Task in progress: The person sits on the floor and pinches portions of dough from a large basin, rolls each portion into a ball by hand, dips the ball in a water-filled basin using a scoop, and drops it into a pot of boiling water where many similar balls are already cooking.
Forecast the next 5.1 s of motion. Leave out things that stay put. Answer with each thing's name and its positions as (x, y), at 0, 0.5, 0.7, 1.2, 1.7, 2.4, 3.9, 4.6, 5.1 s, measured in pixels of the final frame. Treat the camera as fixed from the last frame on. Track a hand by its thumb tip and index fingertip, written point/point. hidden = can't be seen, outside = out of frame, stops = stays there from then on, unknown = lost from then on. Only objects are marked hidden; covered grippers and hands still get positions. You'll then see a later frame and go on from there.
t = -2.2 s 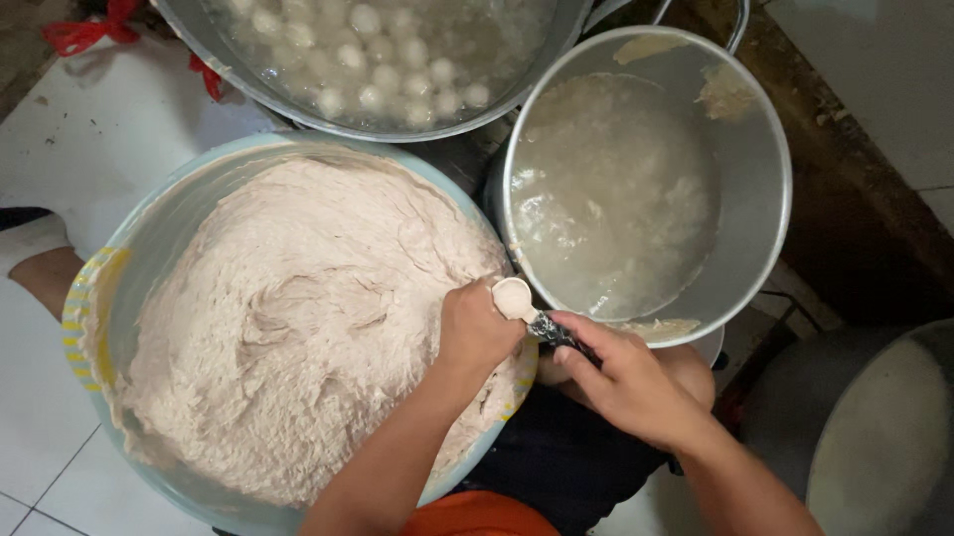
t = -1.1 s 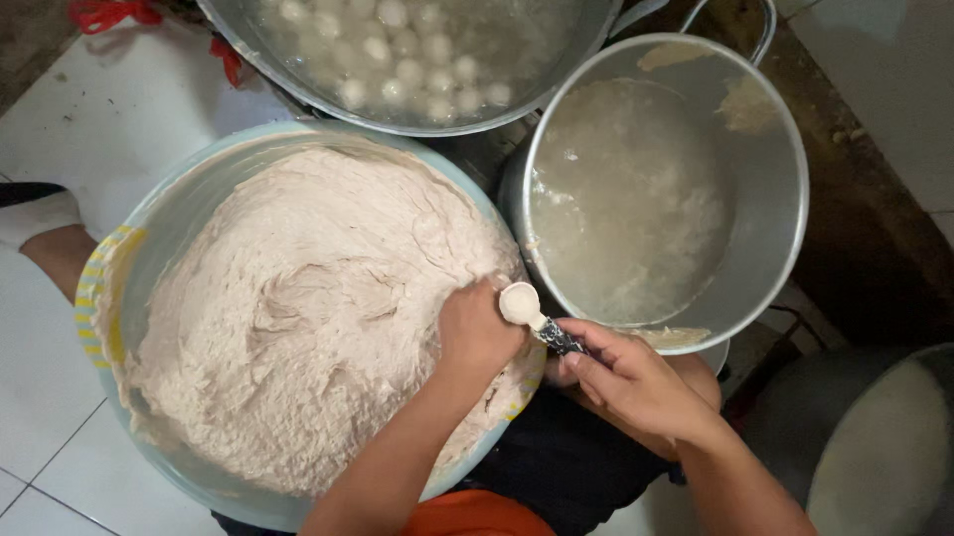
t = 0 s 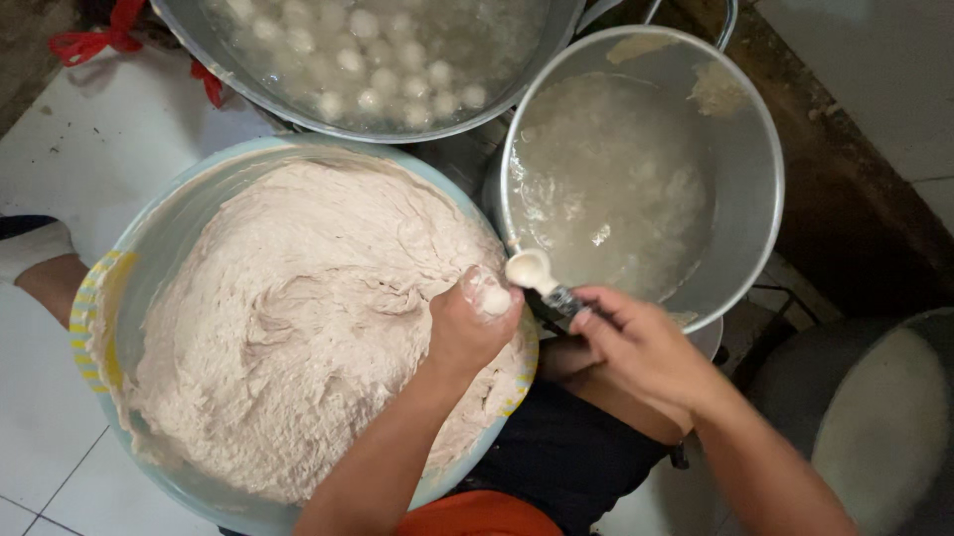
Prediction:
small white scoop with black handle: (556, 295) (575, 276) (599, 252) (538, 316) (604, 245) (552, 291) (583, 249) (536, 309) (604, 215)
left hand: (519, 289)/(497, 282) (512, 294)/(474, 265) (515, 285)/(495, 275) (521, 300)/(511, 287) (521, 287)/(494, 273) (504, 312)/(486, 277) (521, 289)/(499, 276) (512, 294)/(506, 278) (295, 161)/(220, 191)
right hand: (583, 315)/(567, 294) (597, 311)/(584, 273) (613, 281)/(610, 243) (565, 344)/(546, 307) (619, 281)/(613, 242) (581, 322)/(559, 292) (604, 276)/(599, 237) (569, 338)/(547, 303) (618, 243)/(612, 204)

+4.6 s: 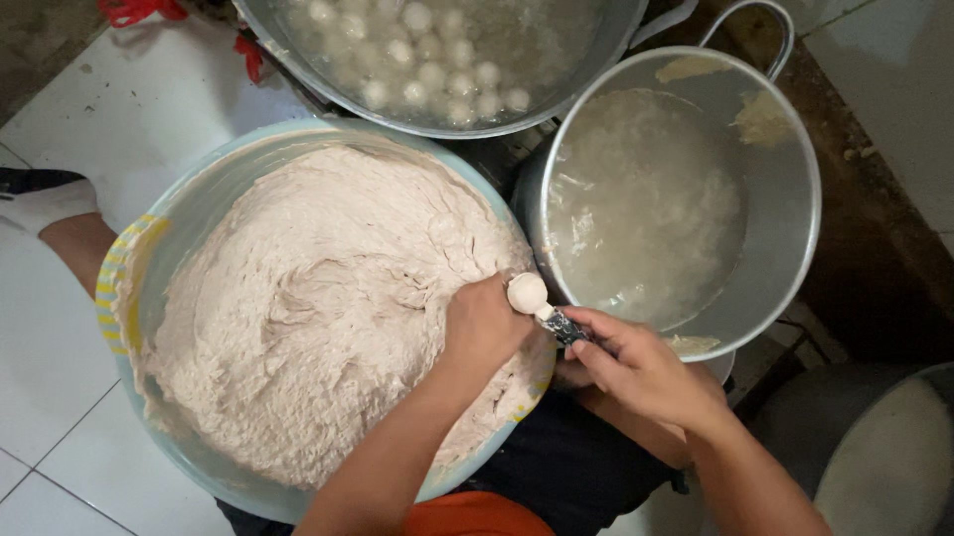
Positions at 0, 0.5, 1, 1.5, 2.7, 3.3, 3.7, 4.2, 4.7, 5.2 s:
small white scoop with black handle: (552, 317) (629, 232) hidden hidden (566, 307) (606, 280) (567, 315) (598, 292) (576, 314) (564, 311)
left hand: (528, 300)/(524, 284) (330, 145)/(251, 166) (498, 245)/(433, 185) (486, 321)/(444, 270) (535, 299)/(519, 281) (532, 300)/(509, 278) (539, 305)/(518, 287) (537, 302)/(499, 276) (544, 303)/(522, 293) (511, 275)/(444, 232)
right hand: (581, 350)/(562, 313) (640, 261)/(638, 222) (551, 411)/(477, 346) (565, 401)/(541, 342) (590, 344)/(580, 304) (623, 313)/(614, 271) (592, 349)/(585, 308) (620, 330)/(609, 285) (599, 350)/(591, 307) (591, 342)/(570, 310)

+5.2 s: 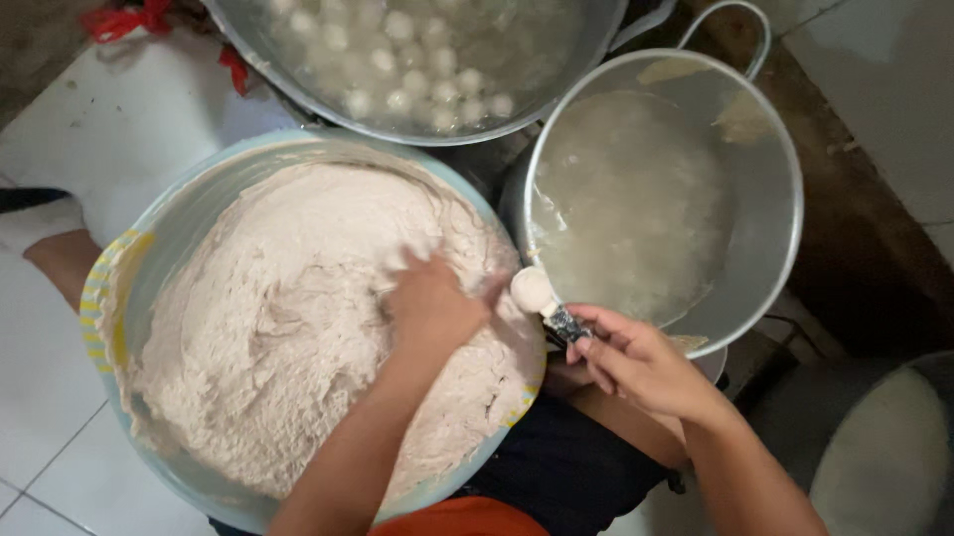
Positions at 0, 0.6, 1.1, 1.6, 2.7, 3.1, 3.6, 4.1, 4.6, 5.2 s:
small white scoop with black handle: (556, 314) (613, 233) (546, 322) (610, 264) (610, 288) (544, 339) (586, 239) (620, 227) (546, 321) (619, 276)
left hand: (502, 280)/(435, 238) (523, 290)/(493, 275) (530, 304)/(523, 292) (526, 294)/(504, 274) (533, 296)/(511, 291) (533, 311)/(520, 296) (506, 312)/(434, 288) (529, 285)/(506, 277) (531, 301)/(519, 287) (524, 288)/(506, 276)
right hand: (583, 344)/(562, 313) (622, 266)/(623, 227) (572, 349)/(555, 310) (626, 298)/(622, 258) (620, 326)/(612, 291) (569, 372)/(547, 339) (596, 269)/(593, 234) (629, 266)/(634, 236) (569, 355)/(560, 314) (628, 311)/(623, 274)

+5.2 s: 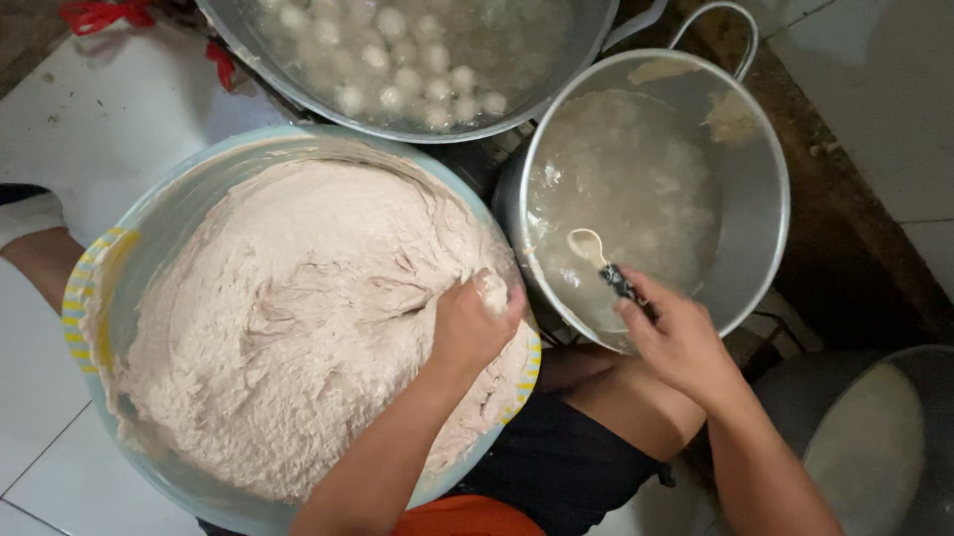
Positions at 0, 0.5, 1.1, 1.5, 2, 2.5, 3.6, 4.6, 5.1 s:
small white scoop with black handle: (610, 274) (547, 335) (593, 302) (541, 335) (634, 237) (702, 252) (626, 281) (611, 281) (541, 336)
left hand: (516, 286)/(498, 274) (525, 311)/(509, 290) (526, 295)/(502, 285) (518, 308)/(516, 290) (146, 285)/(191, 288) (271, 90)/(274, 133) (517, 292)/(509, 289) (520, 309)/(493, 293) (521, 324)/(507, 311)
right hand: (619, 308)/(614, 272) (572, 365)/(552, 327) (605, 333)/(603, 290) (564, 363)/(543, 328) (647, 264)/(652, 227) (703, 284)/(715, 250) (640, 317)/(639, 285) (626, 315)/(625, 273) (564, 373)/(555, 327)

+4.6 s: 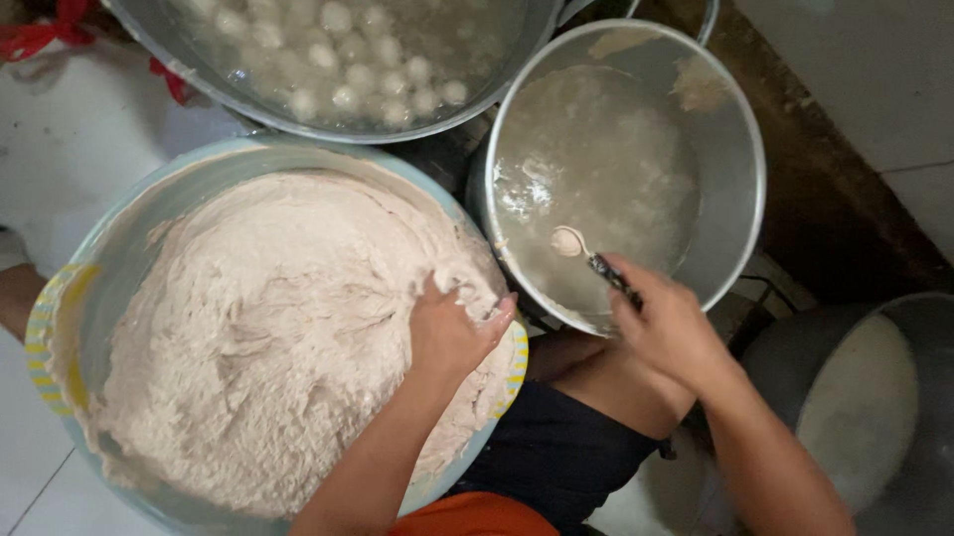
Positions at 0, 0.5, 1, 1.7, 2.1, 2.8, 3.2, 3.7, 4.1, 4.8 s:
small white scoop with black handle: (595, 262) (528, 326) (556, 254) (571, 251) (518, 308) (530, 300) (534, 287) (579, 254) (521, 323) (561, 202)
left hand: (505, 300)/(477, 286) (509, 315)/(494, 303) (477, 300)/(417, 278) (498, 278)/(483, 282) (497, 292)/(488, 282) (502, 291)/(483, 288) (498, 301)/(473, 275) (501, 283)/(485, 288) (506, 302)/(494, 293) (491, 296)/(444, 284)
right hand: (613, 295)/(608, 253) (555, 361)/(542, 315) (575, 284)/(557, 253) (593, 284)/(579, 260) (550, 334)/(530, 305) (559, 330)/(544, 291) (566, 312)/(542, 284) (594, 290)/(586, 259) (547, 356)/(528, 319) (575, 235)/(575, 197)

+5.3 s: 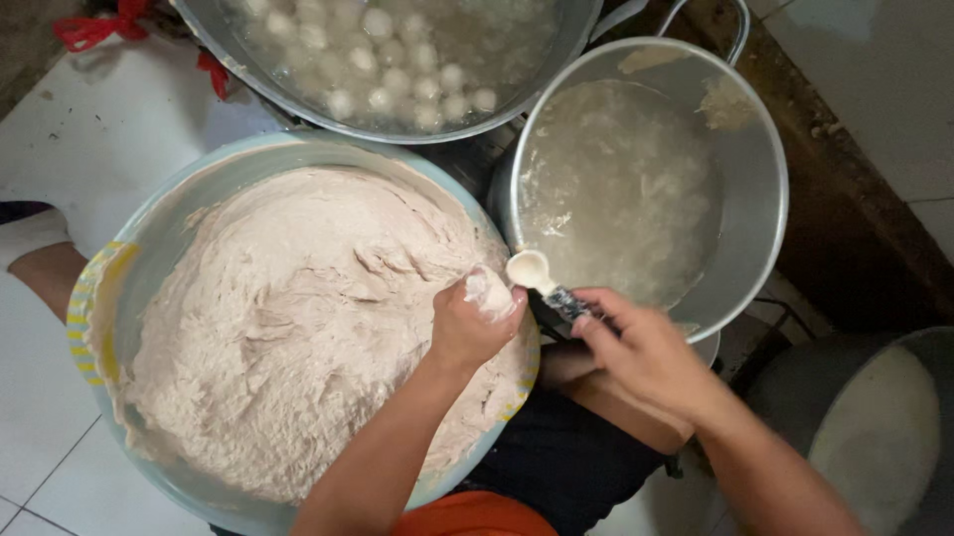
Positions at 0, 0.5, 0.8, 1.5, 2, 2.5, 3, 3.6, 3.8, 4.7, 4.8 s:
small white scoop with black handle: (556, 296) (568, 266) (604, 228) (586, 284) (655, 223) (659, 258) (551, 338) (628, 280) (595, 311) (605, 244) (606, 237)
left hand: (521, 288)/(502, 289) (512, 287)/(488, 268) (512, 280)/(502, 276) (505, 308)/(492, 288) (538, 371)/(481, 324) (508, 283)/(483, 273) (528, 318)/(517, 310) (515, 295)/(508, 295) (525, 301)/(510, 311) (499, 314)/(452, 288) (511, 313)/(475, 296)
right hand: (586, 323)/(574, 295) (594, 303)/(576, 263) (619, 262)/(614, 228) (611, 324)/(596, 281) (664, 256)/(671, 224) (661, 291)/(668, 259) (573, 374)/(567, 327) (643, 313)/(641, 272) (609, 341)/(603, 299) (617, 276)/(610, 240) (623, 267)/(622, 236)

